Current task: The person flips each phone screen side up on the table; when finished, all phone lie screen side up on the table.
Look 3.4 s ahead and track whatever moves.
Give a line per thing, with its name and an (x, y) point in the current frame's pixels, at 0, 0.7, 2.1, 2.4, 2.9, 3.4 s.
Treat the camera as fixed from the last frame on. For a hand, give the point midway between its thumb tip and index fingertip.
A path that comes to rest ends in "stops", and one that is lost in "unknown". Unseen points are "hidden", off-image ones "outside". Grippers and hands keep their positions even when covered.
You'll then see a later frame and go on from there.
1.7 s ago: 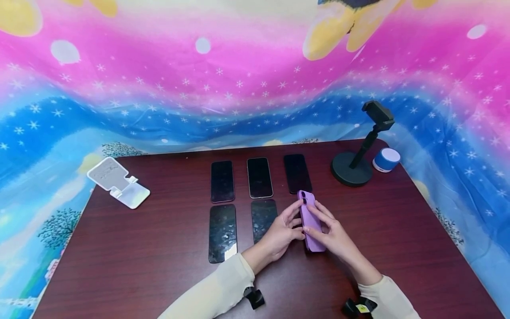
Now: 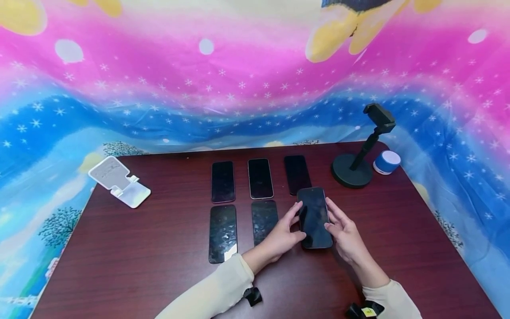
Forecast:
right hand: (320, 210) (317, 211) (311, 217) stops

